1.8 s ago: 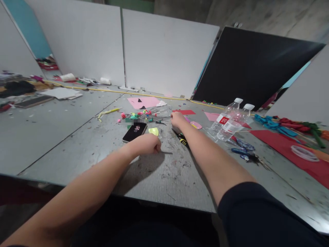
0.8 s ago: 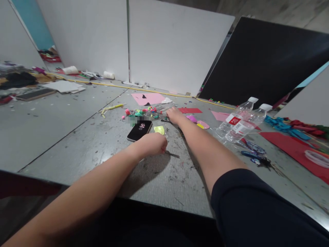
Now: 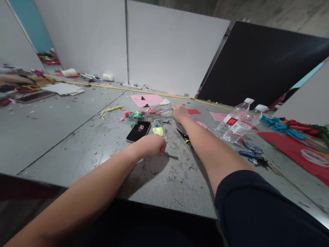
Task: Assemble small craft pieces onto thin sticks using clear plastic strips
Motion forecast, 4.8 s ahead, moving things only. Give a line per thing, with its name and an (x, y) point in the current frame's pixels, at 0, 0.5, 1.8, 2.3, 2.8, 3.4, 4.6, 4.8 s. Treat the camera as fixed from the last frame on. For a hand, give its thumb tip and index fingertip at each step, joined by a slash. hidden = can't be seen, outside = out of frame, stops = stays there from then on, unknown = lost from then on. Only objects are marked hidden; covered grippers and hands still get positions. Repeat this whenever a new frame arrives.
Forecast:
thin metal wire sticks: (166, 110) (183, 99) (168, 126) (170, 114) (163, 113) (157, 133) (167, 126) (168, 122)
left hand: (159, 154)/(162, 156) (160, 153)/(161, 154) (171, 124)/(168, 122) (173, 129)/(170, 128) (155, 114)/(153, 114) (156, 134)/(157, 133) (169, 129)/(164, 132) (169, 125)/(164, 129)
right hand: (177, 111)/(172, 110) (190, 98)/(189, 96) (165, 132)/(160, 132) (165, 134)/(162, 135) (177, 135)/(174, 137) (178, 134)/(177, 135) (180, 127)/(182, 114) (178, 127)/(177, 126)

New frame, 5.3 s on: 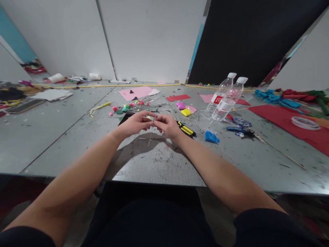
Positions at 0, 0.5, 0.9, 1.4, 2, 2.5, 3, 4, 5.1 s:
left hand: (154, 124)/(157, 120) (154, 125)/(155, 124) (154, 127)/(155, 128) (154, 130)/(155, 131) (152, 129)/(154, 127) (152, 129)/(153, 129) (152, 129)/(151, 129) stops

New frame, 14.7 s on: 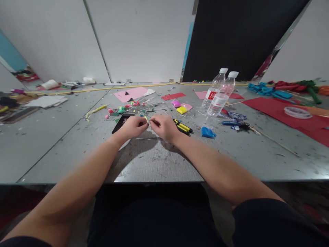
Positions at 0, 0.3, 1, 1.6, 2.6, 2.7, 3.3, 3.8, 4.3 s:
left hand: (148, 125)/(142, 129) (149, 124)/(145, 128) (148, 124)/(145, 129) (150, 123)/(146, 128) (148, 124)/(142, 128) (149, 124)/(142, 127) (151, 122)/(148, 120) (146, 110)/(147, 115) (152, 119)/(150, 119)
right hand: (150, 123)/(150, 126) (150, 123)/(150, 127) (150, 123)/(149, 126) (151, 121)/(150, 125) (150, 121)/(149, 124) (150, 121)/(148, 123) (150, 118)/(149, 118) (152, 118)/(155, 123) (150, 116)/(151, 116)

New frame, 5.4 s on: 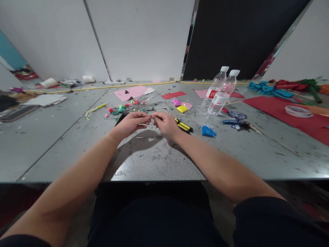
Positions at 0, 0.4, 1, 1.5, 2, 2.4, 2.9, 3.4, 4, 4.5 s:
left hand: (151, 119)/(149, 120) (150, 122)/(149, 120) (150, 120)/(147, 121) (150, 118)/(147, 115) (148, 117)/(146, 114) (146, 121)/(152, 119) (152, 126)/(150, 126) (149, 127)/(148, 126) (149, 124)/(147, 121) (150, 120)/(148, 118)
right hand: (150, 115)/(149, 120) (150, 115)/(148, 120) (148, 114)/(148, 119) (150, 110)/(152, 116) (152, 112)/(153, 117) (156, 114)/(153, 116) (151, 116)/(152, 120) (149, 116)/(152, 121) (150, 111)/(153, 118) (153, 112)/(156, 115)

